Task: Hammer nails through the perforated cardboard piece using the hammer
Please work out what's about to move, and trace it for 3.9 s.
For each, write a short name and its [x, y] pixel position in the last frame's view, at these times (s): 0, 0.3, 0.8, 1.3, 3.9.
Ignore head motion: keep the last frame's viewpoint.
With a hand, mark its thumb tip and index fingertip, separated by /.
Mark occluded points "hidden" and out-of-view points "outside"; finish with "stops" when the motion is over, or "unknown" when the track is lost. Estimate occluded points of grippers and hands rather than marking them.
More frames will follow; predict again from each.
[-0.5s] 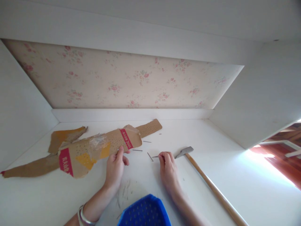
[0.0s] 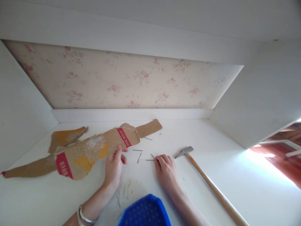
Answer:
perforated cardboard piece with red stripes: [97, 151] [95, 152] [98, 150] [125, 148] [140, 156]
left hand: [122, 146]/[126, 151] [119, 145]/[121, 149] [120, 146]/[120, 150] [129, 150]/[133, 167] [142, 158]/[143, 179]
right hand: [156, 160]/[154, 161] [160, 156]/[157, 157] [162, 155]/[158, 157] [158, 160]/[155, 162] unknown

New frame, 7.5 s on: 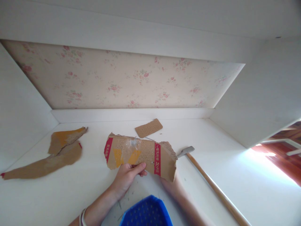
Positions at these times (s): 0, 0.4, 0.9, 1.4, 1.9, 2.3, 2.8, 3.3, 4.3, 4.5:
perforated cardboard piece with red stripes: [140, 156] [133, 152] [135, 154] [135, 153] [130, 151] [112, 150] [115, 149] [121, 152] outside outside
thin metal nail: hidden hidden hidden hidden [167, 147] [156, 157] stops
left hand: [146, 163]/[145, 174] [142, 158]/[144, 165] [145, 160]/[147, 170] [145, 161]/[145, 172] [140, 155]/[140, 164] [128, 149]/[128, 151] [127, 148]/[127, 152] [130, 151]/[130, 167] outside outside
right hand: [158, 166]/[155, 161] [174, 155]/[173, 152] [154, 163]/[152, 160] [157, 168]/[154, 168] [172, 152]/[171, 151] [161, 159]/[157, 159] [161, 158]/[159, 156] [167, 152]/[165, 154] [184, 208]/[182, 216] [184, 206]/[182, 212]

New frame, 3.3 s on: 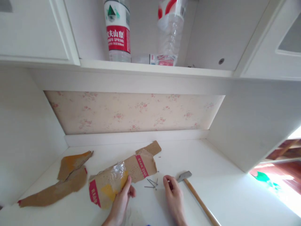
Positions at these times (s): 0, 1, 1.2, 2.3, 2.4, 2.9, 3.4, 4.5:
perforated cardboard piece with red stripes: [122, 178] outside outside outside outside outside stops
left hand: [131, 178]/[130, 194] outside outside outside outside outside outside outside
right hand: [164, 178]/[163, 180] outside outside outside outside/[177, 223] outside/[178, 225] [180, 186]/[175, 183] [159, 189]/[156, 191]

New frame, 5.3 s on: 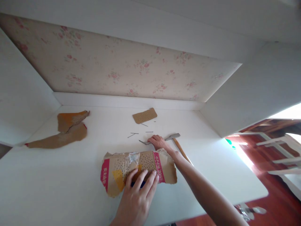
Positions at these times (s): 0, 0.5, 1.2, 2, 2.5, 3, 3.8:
thin metal nail: hidden [162, 136] [185, 155] [155, 169] hidden hidden hidden
left hand: [152, 189]/[160, 177] [152, 188]/[159, 176] [152, 188]/[160, 178] [154, 189]/[158, 180] [155, 189]/[158, 179] [153, 178]/[156, 169] [153, 167]/[158, 166]
right hand: [152, 145]/[147, 143] [166, 140]/[161, 140] [183, 163]/[181, 157] [161, 169]/[156, 167] [158, 170]/[151, 170] [157, 168]/[152, 172] [158, 169]/[151, 165]

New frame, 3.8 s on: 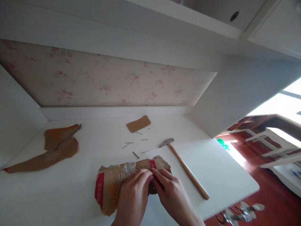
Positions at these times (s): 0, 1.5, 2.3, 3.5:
perforated cardboard piece with red stripes: [133, 181] [137, 177] stops
hammer with wooden handle: [185, 168] [185, 168] [181, 186] [178, 189]
left hand: [149, 176]/[154, 174] [148, 176]/[155, 175] [149, 176]/[156, 175] [156, 176]/[158, 176]
right hand: [154, 178]/[148, 174] [178, 162]/[180, 155] [171, 162]/[171, 171] [166, 170]/[164, 173]

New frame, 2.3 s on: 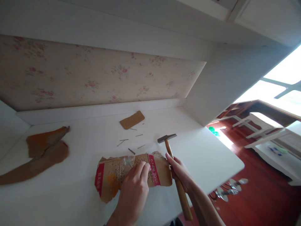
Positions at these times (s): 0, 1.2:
left hand: [145, 170]/[152, 168] [152, 170]/[154, 170]
right hand: [166, 154]/[167, 162] [162, 163]/[161, 166]

